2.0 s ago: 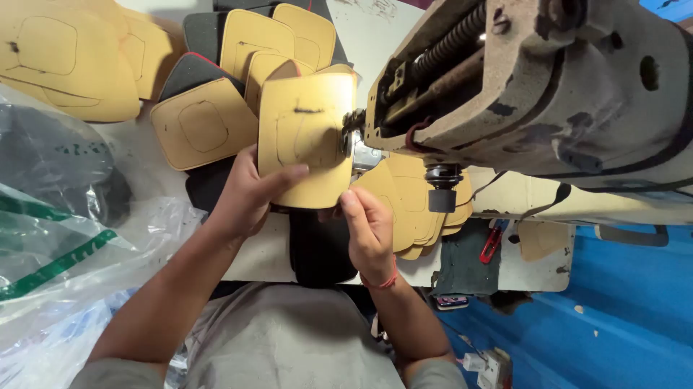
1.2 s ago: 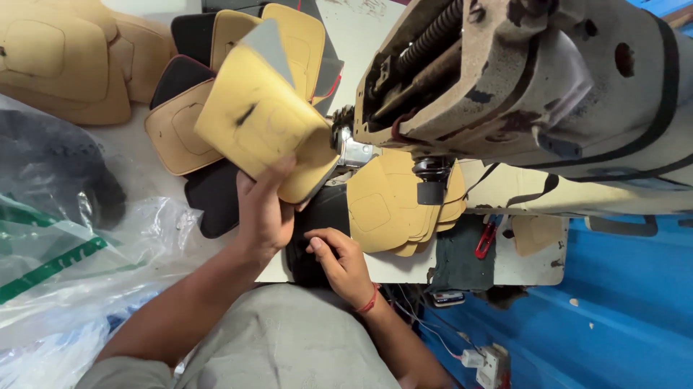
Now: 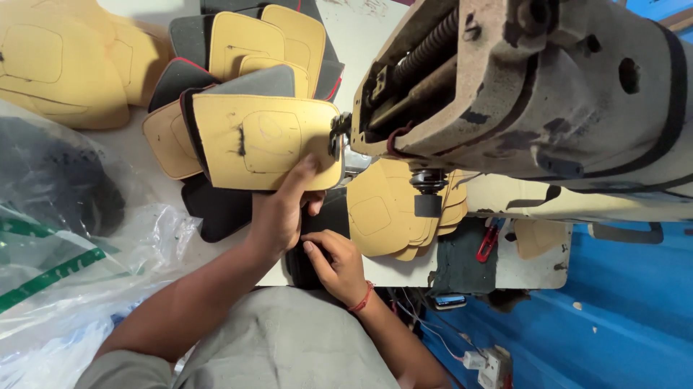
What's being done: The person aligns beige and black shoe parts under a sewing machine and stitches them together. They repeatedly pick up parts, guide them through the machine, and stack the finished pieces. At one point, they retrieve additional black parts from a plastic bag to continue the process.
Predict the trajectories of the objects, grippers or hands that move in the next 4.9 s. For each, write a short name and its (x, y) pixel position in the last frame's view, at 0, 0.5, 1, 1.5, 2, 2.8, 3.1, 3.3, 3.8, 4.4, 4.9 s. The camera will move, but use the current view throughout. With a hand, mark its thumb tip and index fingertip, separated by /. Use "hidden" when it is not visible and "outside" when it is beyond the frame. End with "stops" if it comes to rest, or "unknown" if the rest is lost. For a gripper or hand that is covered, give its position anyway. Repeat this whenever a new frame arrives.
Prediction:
beige shoe panel with dark markings: (267, 143) (267, 146) (282, 175) (289, 179) (290, 178) (294, 122) (291, 102) (293, 106) (289, 143) stops
beige shoe panel with red reverse: (377, 211) (377, 211) (377, 211) (377, 211) (377, 211) (377, 211) (377, 211) (377, 211) (377, 211) (357, 234) (350, 241)
black shoe panel: (325, 218) (325, 218) (325, 218) (325, 218) (325, 218) (325, 218) (325, 218) (325, 218) (325, 218) (319, 253) (336, 297)
left hand: (310, 160)/(316, 160) (277, 168)/(306, 197) (360, 224)/(374, 225) (264, 185)/(250, 151) (282, 221)/(267, 186) (300, 155)/(281, 118) (299, 135)/(276, 96) (299, 138)/(276, 102) (322, 231)/(327, 220) (312, 258)/(303, 224) (319, 303)/(327, 285)
right hand: (308, 244)/(306, 241) (310, 246)/(309, 239) (318, 240)/(315, 232) (315, 240)/(309, 235) (323, 232)/(314, 244) (568, 231)/(603, 227) (556, 222)/(593, 220) (545, 225)/(588, 225) (374, 230)/(405, 203) (368, 248)/(367, 244) (384, 245)/(376, 242)

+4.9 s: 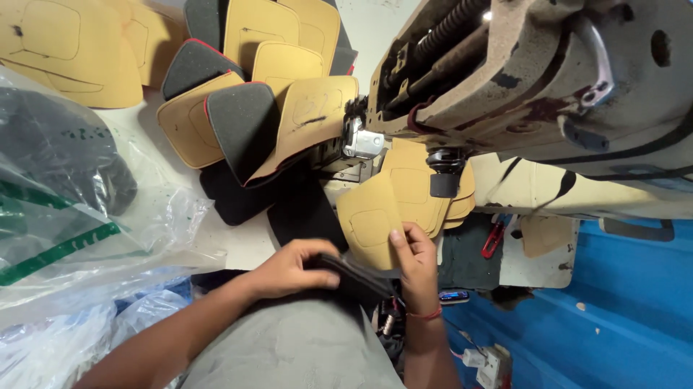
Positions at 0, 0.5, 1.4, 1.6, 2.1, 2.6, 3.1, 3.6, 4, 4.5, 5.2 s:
beige shoe panel with red reverse: (370, 221) (389, 217) (451, 262) (416, 247) (305, 270) (305, 250) (301, 240) (312, 212) (315, 198) (315, 193) (314, 192)
black shoe panel: (352, 278) (328, 234) (306, 249) (308, 247) (324, 230) (305, 244) hidden hidden hidden hidden hidden
left hand: (332, 285)/(340, 267) (320, 231)/(309, 190) (301, 220)/(306, 203) (301, 220)/(309, 208) (288, 224)/(309, 215) (267, 217)/(300, 207) (287, 216)/(294, 205) (298, 182)/(300, 164) (302, 169)/(306, 154) (302, 165)/(306, 148) (294, 218)/(302, 197)
right hand: (397, 232)/(389, 229) (407, 228)/(408, 222) (445, 262)/(432, 241) (426, 258)/(415, 246) (340, 270)/(346, 257) (343, 260)/(352, 255) (340, 257)/(357, 237) (352, 219)/(344, 227) (587, 225)/(641, 225) (586, 215)/(604, 209) (348, 241)/(334, 239)

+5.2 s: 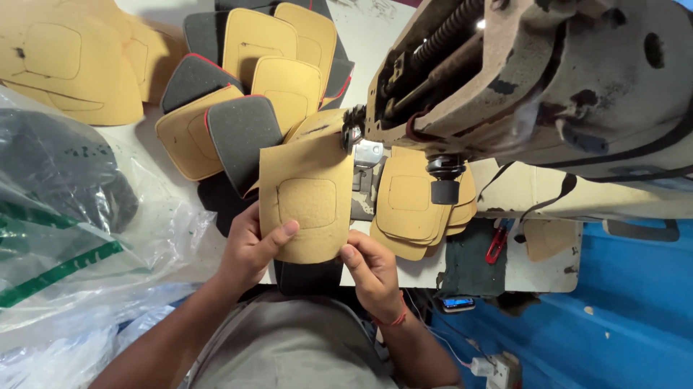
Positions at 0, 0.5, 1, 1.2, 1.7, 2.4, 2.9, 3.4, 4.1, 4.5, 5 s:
beige shoe panel with dark markings: (317, 125) hidden hidden hidden (313, 78) (300, 82) (284, 74) (272, 96) (260, 126) stops
beige shoe panel with red reverse: (306, 201) (310, 177) (312, 129) (313, 111) (296, 140) (298, 146) (296, 134) (290, 144) (290, 159) (303, 177) (309, 173)
left hand: (291, 226)/(298, 206) (300, 209)/(309, 191) (305, 155)/(313, 149) (309, 138)/(317, 132) (302, 172)/(310, 167) (305, 175)/(320, 184) (322, 148)/(331, 148) (301, 153)/(331, 166) (324, 244)/(312, 208) (291, 193)/(274, 158) (306, 210)/(289, 171)
right hand: (345, 249)/(330, 246) (350, 228)/(335, 234) (354, 189)/(339, 200) (338, 218)/(327, 227) (325, 243)/(321, 245) (321, 245)/(320, 242) (320, 242)/(319, 241) (322, 248)/(320, 241) (331, 253)/(323, 236) (328, 233)/(324, 236) (346, 225)/(331, 227)

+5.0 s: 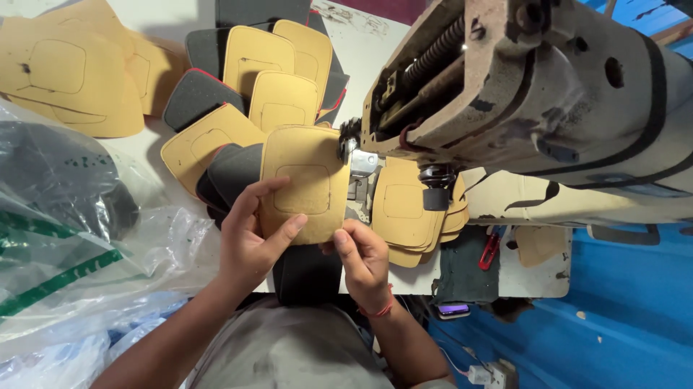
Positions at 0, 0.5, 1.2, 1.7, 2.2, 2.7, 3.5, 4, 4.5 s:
beige shoe panel with red reverse: (304, 186) (307, 152) (313, 121) (307, 140) stops
beige shoe panel with red reverse: (406, 202) (406, 202) (406, 202) (406, 202) (406, 202) (389, 228) (458, 322) (317, 246) (310, 245)
black shoe panel: (306, 272) (306, 272) (306, 272) (306, 272) (306, 272) (313, 270) (322, 236) hidden hidden
left hand: (301, 221)/(285, 184) (309, 184)/(291, 144) (315, 151)/(294, 108) (292, 192)/(284, 185) (316, 276)/(311, 228) (312, 277)/(300, 235) (308, 242)/(319, 227) (285, 232)/(306, 217) (295, 237)/(305, 221)
right hand: (340, 235)/(326, 238) (364, 210)/(362, 202) (549, 233)/(580, 232) (425, 216)/(442, 200) (394, 216)/(420, 208) (390, 234)/(403, 243) (463, 296)/(447, 287) (348, 262)/(355, 248) (342, 261)/(351, 248)

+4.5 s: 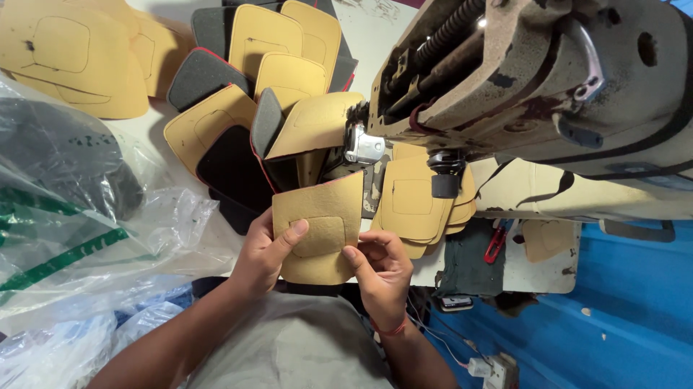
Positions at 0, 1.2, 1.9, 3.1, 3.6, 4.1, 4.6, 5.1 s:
beige shoe panel with red reverse: (314, 125) (314, 125) (314, 125) hidden hidden (287, 81) (276, 82) (270, 73)
beige shoe panel with red reverse: (317, 231) (310, 197) (315, 193) (311, 134) (304, 106) (286, 141) (292, 143) (293, 122)
left hand: (302, 224)/(313, 208) (296, 185)/(301, 166) (301, 209)/(298, 160) (309, 161)/(317, 149) (306, 129)/(310, 120) (297, 176)/(307, 170) (319, 177)/(323, 175) (308, 148)/(332, 161)
right hand: (349, 250)/(359, 237) (568, 219)/(606, 218) (352, 239)/(340, 241) (352, 191)/(335, 194) (327, 226)/(318, 233) (328, 236)/(322, 240) stops

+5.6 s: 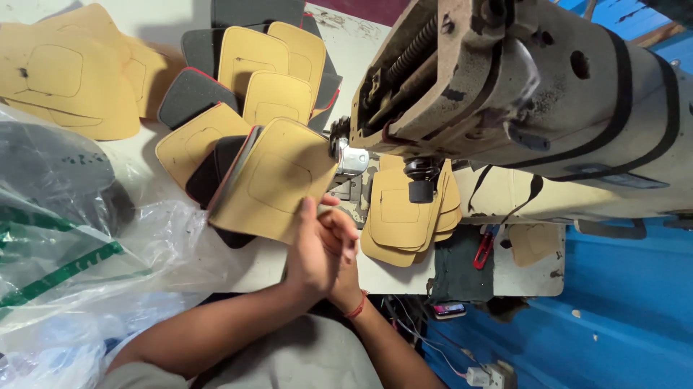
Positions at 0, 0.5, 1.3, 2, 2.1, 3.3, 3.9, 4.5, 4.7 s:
beige shoe panel with red reverse: (233, 173) (166, 232) (169, 240) (180, 194) (180, 196) hidden (196, 127) hidden hidden
beige shoe panel with red reverse: (276, 180) (285, 185) (296, 172) (297, 122) (295, 120) (321, 96) (266, 208) (264, 102) (251, 111)
beige shoe panel with red reverse: (401, 205) (401, 205) (401, 205) (401, 205) (401, 205) (401, 205) (401, 205) (386, 212) (374, 218)
left hand: (301, 203)/(334, 204) (316, 257)/(315, 249) (291, 203)/(274, 160) (296, 150)/(275, 106) (296, 146)/(275, 103) (286, 151)/(280, 112) (252, 202)/(248, 167) (259, 126)/(270, 136) (256, 139)/(224, 116)
right hand: (308, 253)/(320, 232) (324, 257)/(315, 244) (333, 222)/(322, 225) (509, 227)/(515, 221) (538, 222)/(553, 216) (535, 220)/(562, 222) (410, 231)/(432, 213) (394, 228)/(402, 224) (389, 233)/(392, 227)

